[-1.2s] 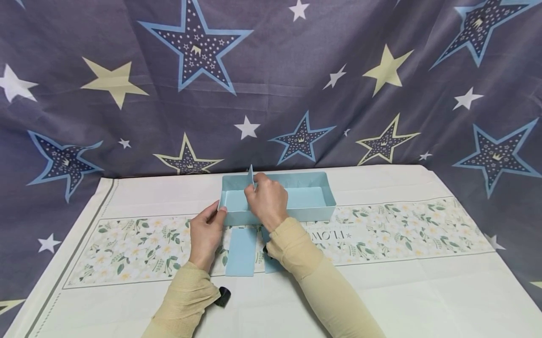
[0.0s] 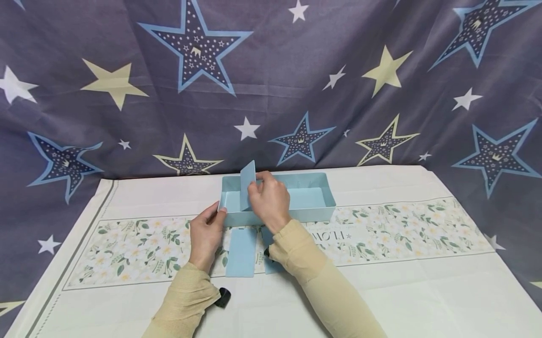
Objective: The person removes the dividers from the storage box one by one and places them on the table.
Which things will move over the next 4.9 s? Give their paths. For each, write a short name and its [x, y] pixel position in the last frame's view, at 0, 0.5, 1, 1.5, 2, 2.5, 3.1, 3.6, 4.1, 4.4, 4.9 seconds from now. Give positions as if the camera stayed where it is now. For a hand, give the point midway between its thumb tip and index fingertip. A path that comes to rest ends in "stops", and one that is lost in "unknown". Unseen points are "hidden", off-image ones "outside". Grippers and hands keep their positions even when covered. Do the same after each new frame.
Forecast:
light blue plastic divider: [247, 184] [255, 186] [263, 190] [273, 197] [280, 204] [286, 213] [295, 226] [300, 238] [305, 240] [306, 243] [306, 244]
right hand: [249, 179] [256, 184] [264, 189] [274, 194] [282, 200] [289, 208] [298, 220] [302, 232] [305, 233] [305, 236] [309, 239]

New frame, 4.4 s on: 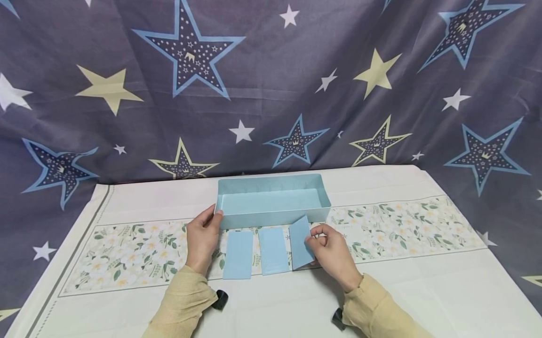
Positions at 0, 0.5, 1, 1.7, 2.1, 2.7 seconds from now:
right hand: [301, 236] [304, 240] [309, 244] stops

